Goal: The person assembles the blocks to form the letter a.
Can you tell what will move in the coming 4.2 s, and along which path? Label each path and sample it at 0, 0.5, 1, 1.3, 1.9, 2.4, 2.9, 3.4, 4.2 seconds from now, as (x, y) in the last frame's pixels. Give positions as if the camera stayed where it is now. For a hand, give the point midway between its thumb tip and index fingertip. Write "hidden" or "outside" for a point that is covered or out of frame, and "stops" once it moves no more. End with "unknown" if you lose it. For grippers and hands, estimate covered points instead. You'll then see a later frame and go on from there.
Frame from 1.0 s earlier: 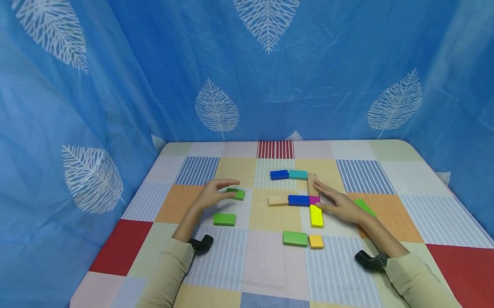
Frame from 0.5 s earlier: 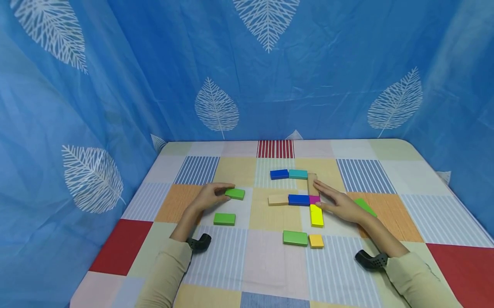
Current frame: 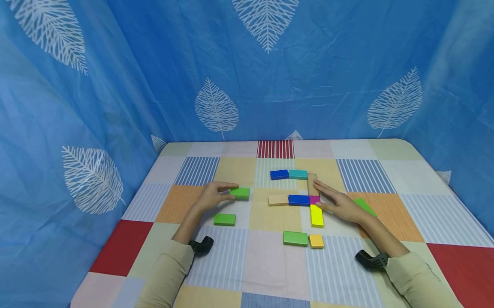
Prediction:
green rectangular block: (240, 194) (250, 199) (252, 209) (252, 209) (252, 209) (260, 209) stops
left hand: (239, 193) (249, 201) (249, 214) (252, 210) (256, 211) (263, 211) stops

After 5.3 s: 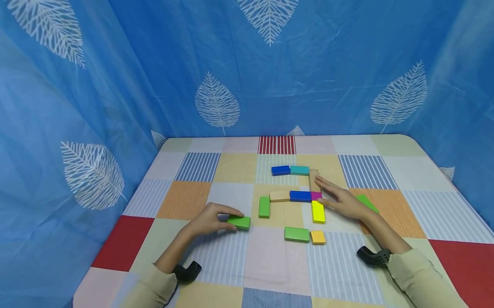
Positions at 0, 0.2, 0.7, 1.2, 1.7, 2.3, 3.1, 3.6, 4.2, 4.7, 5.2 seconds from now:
green rectangular block: (239, 222) (261, 230) (276, 231) (287, 234) (286, 233) (286, 233) (286, 233) (282, 231) (276, 228) stops
green rectangular block: (296, 234) (296, 234) (299, 234) (311, 237) (306, 237) (306, 237) (306, 237) (306, 237) hidden hidden hidden
small orange square block: (317, 237) (317, 237) (317, 237) (330, 242) stops
left hand: (242, 224) (263, 232) (279, 234) (290, 234) (266, 199) (266, 204) stops

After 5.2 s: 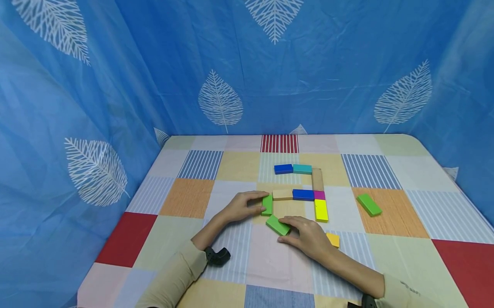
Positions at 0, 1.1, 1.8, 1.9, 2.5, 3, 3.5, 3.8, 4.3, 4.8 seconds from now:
small orange square block: (333, 240) (333, 240) (333, 240) (333, 240) (333, 240) (333, 240) (333, 240) (333, 239) (327, 229) (323, 228)
right hand: (280, 231) (304, 235) (304, 236) (304, 236) (303, 236) (303, 235) (328, 230) (337, 242) (331, 233) (328, 231)

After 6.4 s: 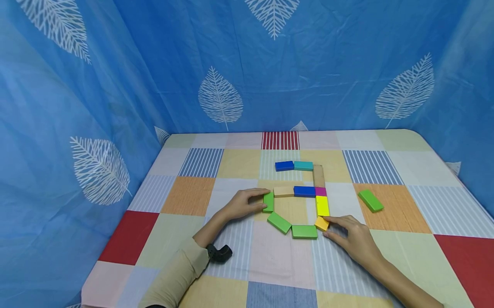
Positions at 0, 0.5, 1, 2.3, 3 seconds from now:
green rectangular block: (370, 200) (370, 200) (370, 200) (346, 226) (342, 227)
right hand: (327, 227) (350, 210) (373, 199) (350, 227) (344, 227)

